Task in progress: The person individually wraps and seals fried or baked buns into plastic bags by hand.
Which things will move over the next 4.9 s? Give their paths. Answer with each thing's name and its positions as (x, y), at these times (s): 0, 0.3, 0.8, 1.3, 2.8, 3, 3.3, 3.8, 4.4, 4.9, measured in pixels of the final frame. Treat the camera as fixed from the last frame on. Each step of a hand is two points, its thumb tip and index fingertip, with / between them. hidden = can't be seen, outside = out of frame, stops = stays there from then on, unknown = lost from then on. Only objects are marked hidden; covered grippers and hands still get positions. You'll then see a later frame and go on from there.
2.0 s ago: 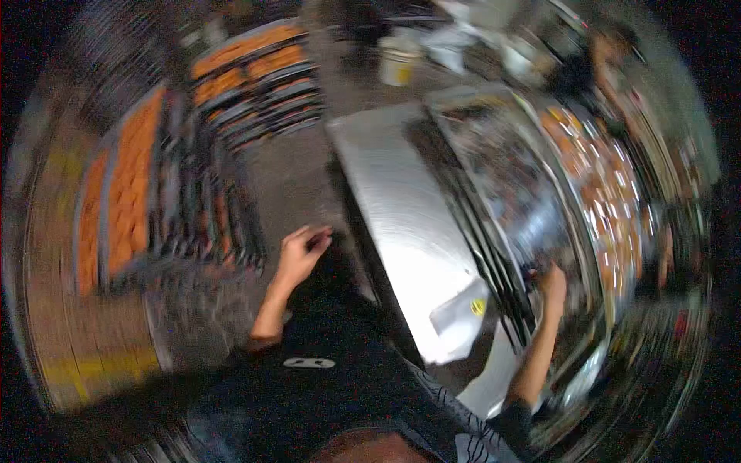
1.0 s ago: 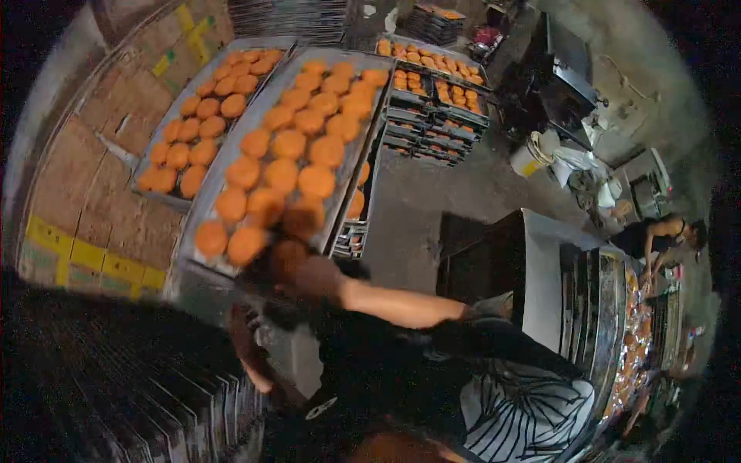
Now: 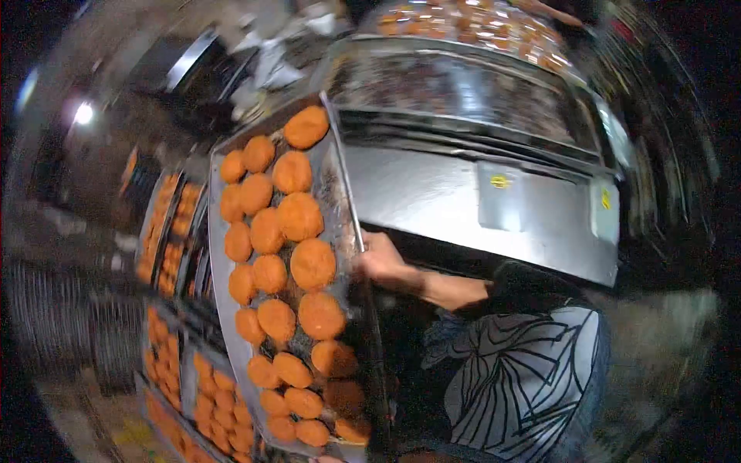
metal baking tray of buns: (295, 284) (391, 178) (467, 132) (470, 123) stops
round golden bun: (321, 316) (321, 316) (321, 316) (321, 316) (321, 316) (446, 109) (399, 128) (471, 147) (486, 151) (496, 152)
clear plastic bag with yellow label: hidden hidden hidden hidden (413, 148) (346, 123) (360, 115) (432, 80) (439, 112) (406, 104)
left hand: (276, 437)/(276, 435) (236, 266)/(233, 262) (333, 84)/(332, 79) (357, 85)/(351, 81) (410, 150)/(415, 143) (343, 124)/(348, 118) (359, 120)/(358, 113) (447, 113)/(466, 110) (469, 154)/(470, 141) (396, 105)/(405, 104)
right hand: (345, 268)/(345, 258) (470, 200)/(470, 192) (496, 153)/(524, 173) (483, 180)/(507, 188) (436, 161)/(423, 155) (453, 130)/(454, 114) (407, 141)/(405, 108) (474, 163)/(497, 126) (514, 157)/(494, 141) (483, 162)/(500, 140)

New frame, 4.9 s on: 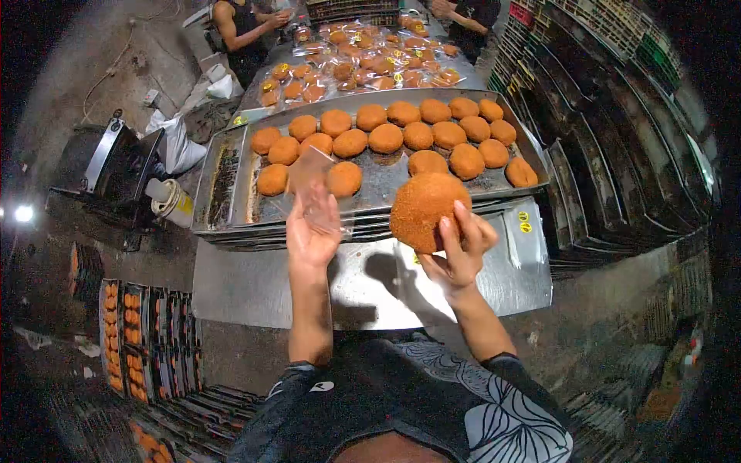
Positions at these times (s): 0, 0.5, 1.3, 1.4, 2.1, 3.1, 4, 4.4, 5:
round golden bun: (430, 213) (375, 207) hidden hidden hidden hidden hidden hidden hidden
round golden bun: (427, 164) (427, 164) (427, 164) (427, 164) (427, 164) (351, 192) hidden hidden hidden
clear plastic bag with yellow label: (310, 185) (363, 196) hidden hidden hidden hidden hidden hidden hidden
clear plastic bag with yellow label: hidden hidden (436, 262) (438, 274) (407, 229) (348, 180) hidden hidden hidden
clear plastic bag with yellow label: hidden hidden hidden hidden hidden hidden (411, 272) (417, 263) (478, 179)
left hand: (300, 190)/(309, 186) (373, 213)/(387, 203) (440, 284)/(439, 277) (445, 288)/(440, 287) (421, 258)/(421, 252) (346, 197)/(359, 181) (418, 276)/(421, 277) (421, 269)/(423, 275) (469, 224)/(466, 217)
right hand: (418, 239)/(435, 216) (391, 237)/(418, 201) (441, 290)/(440, 281) (449, 295)/(451, 287) (434, 231)/(420, 227) (357, 211)/(389, 166) (408, 298)/(412, 296) (429, 275)/(429, 283) (494, 201)/(479, 191)

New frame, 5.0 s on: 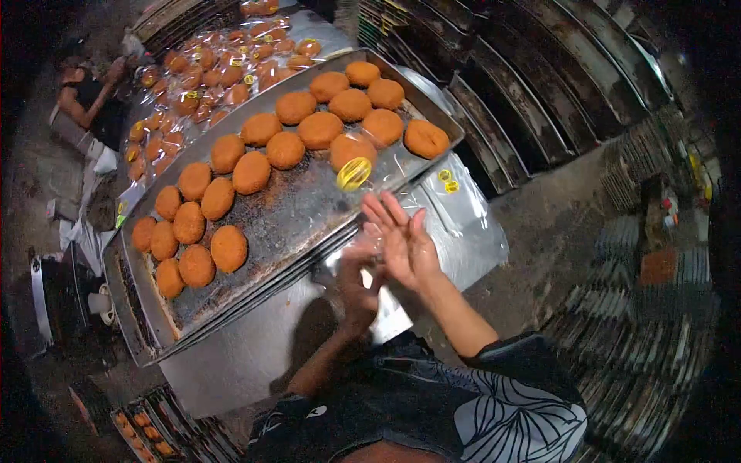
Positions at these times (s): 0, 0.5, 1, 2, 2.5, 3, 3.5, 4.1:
round golden bun: (362, 73) (362, 73) (313, 111) (251, 329) (229, 169) hidden hidden hidden
round golden bun: (353, 154) (353, 154) (353, 154) (353, 154) (353, 154) (353, 154) (353, 154) (293, 223)
round golden bun: (386, 94) (370, 101) (348, 138) stops
clear plastic bag with yellow label: (368, 197) (229, 267) (211, 327) (217, 322) (220, 173) hidden hidden hidden
clear plastic bag with yellow label: hidden hidden hidden hidden hidden (360, 300) (363, 308) (190, 335)
left hand: (377, 265)/(371, 253) (223, 275)/(220, 257) (203, 334)/(192, 312) (240, 350)/(260, 314) (384, 325)/(376, 314) (389, 314)/(383, 306) (396, 324)/(397, 319) (182, 340)/(178, 318)
right hand: (399, 220)/(375, 209) (350, 100)/(362, 95) (313, 116)/(309, 99) (274, 354)/(282, 300) (226, 194)/(235, 177) (393, 325)/(392, 316) (393, 301)/(379, 300) (273, 269)/(283, 220)

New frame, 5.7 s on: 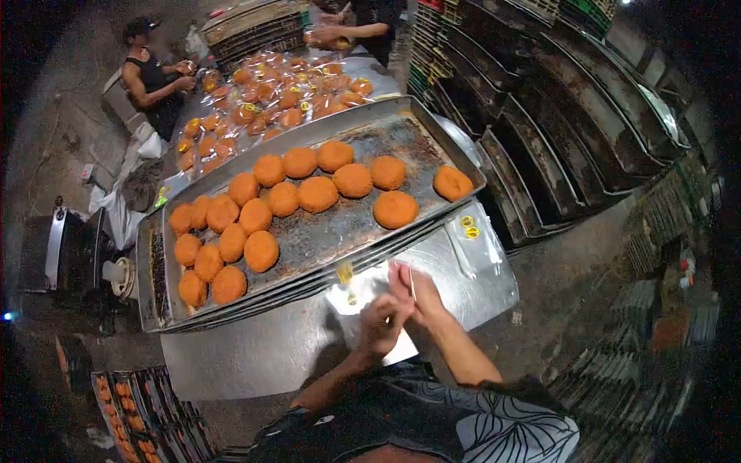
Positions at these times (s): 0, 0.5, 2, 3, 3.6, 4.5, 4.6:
round golden bun: (388, 172) (371, 174) hidden hidden hidden hidden hidden
round golden bun: (395, 210) (395, 210) (395, 210) (389, 210) (305, 290) hidden hidden
clear plastic bag with yellow label: (370, 281) (221, 285) hidden hidden hidden hidden hidden
clear plastic bag with yellow label: hidden hidden (361, 316) (259, 285) (262, 285) hidden hidden
left hand: (396, 307)/(396, 295) (216, 291)/(219, 273) (371, 331)/(372, 326) (248, 295)/(252, 281) (298, 319)/(303, 293) (416, 327)/(414, 323) (421, 333)/(422, 326)
right hand: (402, 276)/(387, 265) (366, 180)/(365, 167) (368, 328)/(359, 320) (380, 216)/(388, 209) (306, 303)/(334, 263) (415, 335)/(409, 329) (418, 293)/(405, 293)

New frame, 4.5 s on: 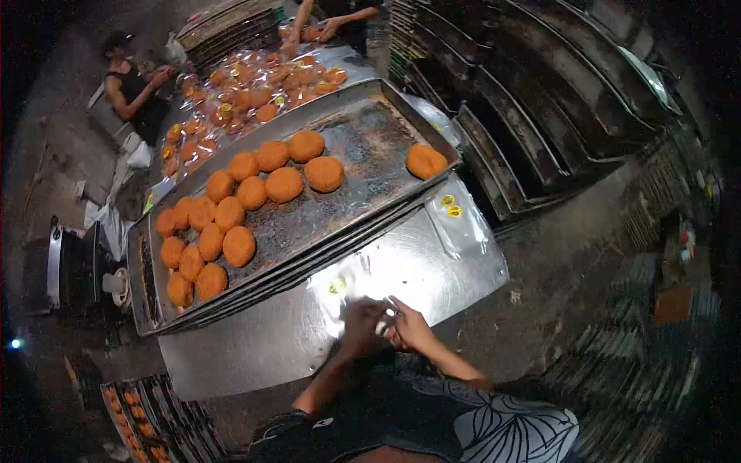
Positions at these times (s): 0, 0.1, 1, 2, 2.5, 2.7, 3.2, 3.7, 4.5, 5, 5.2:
round golden bun: (426, 161) (426, 161) (252, 292) hidden hidden hidden hidden hidden hidden hidden hidden
round golden bun: (239, 245) (239, 245) (239, 245) (239, 245) (239, 245) (239, 245) (233, 242) (196, 313) hidden hidden hidden
clear plastic bag with yellow label: (357, 299) (361, 290) (191, 299) hidden hidden hidden hidden hidden hidden hidden hidden
clear plastic bag with yellow label: hidden hidden hidden (341, 310) (342, 309) (316, 296) (163, 335) (182, 310) hidden hidden hidden
clear plastic bag with yellow label: hidden hidden hidden hidden hidden hidden hidden hidden (325, 314) (201, 314) (154, 338)
left hand: (391, 313)/(389, 309) (394, 319)/(394, 312) (211, 309)/(200, 288) (348, 320)/(350, 315) (355, 317)/(356, 314) (337, 314)/(339, 311) (157, 339)/(160, 329) (186, 326)/(194, 299) (323, 324)/(327, 321) (195, 319)/(210, 304) (149, 338)/(154, 326)
right hand: (393, 321)/(388, 315) (391, 277)/(378, 279) (242, 326)/(215, 300) (355, 342)/(353, 334) (367, 317)/(364, 311) (344, 292)/(335, 293) (225, 256)/(227, 237) (208, 339)/(199, 308) (334, 337)/(334, 329) (216, 296)/(208, 302) (196, 281)/(201, 259)

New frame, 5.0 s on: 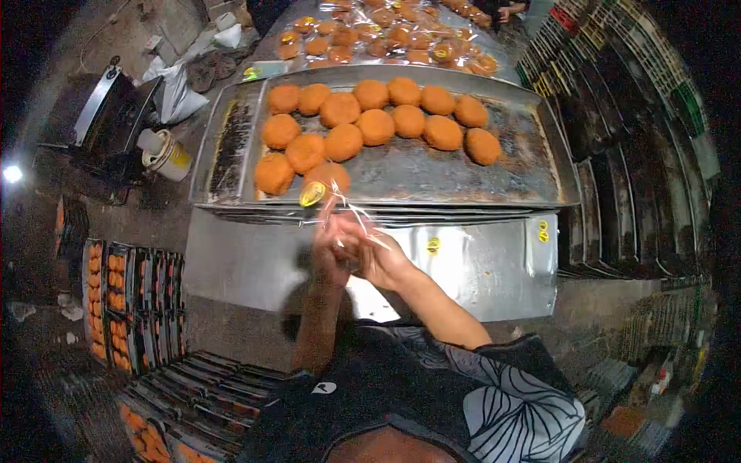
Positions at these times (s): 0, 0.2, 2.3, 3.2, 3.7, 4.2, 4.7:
round golden bun: (274, 174) (274, 174) (270, 173) (352, 200) hidden hidden hidden
round golden bun: (343, 142) (343, 142) (343, 142) (343, 142) (343, 142) (343, 142) (360, 172)
clear plastic bag with yellow label: (336, 215) (231, 217) hidden hidden hidden hidden hidden
clear plastic bag with yellow label: hidden hidden (204, 230) (356, 190) hidden hidden hidden
clear plastic bag with yellow label: hidden hidden hidden hidden (437, 268) (449, 235) (243, 213)
left hand: (324, 217)/(343, 209) (227, 214)/(237, 202) (205, 230)/(206, 217) (366, 244)/(373, 236) (429, 289)/(428, 282) (456, 287)/(453, 279) (237, 217)/(243, 200)
right hand: (386, 206)/(354, 207) (320, 174)/(341, 154) (274, 152)/(274, 141) (402, 219)/(412, 204) (441, 303)/(438, 294) (471, 236)/(453, 230) (352, 184)/(372, 160)

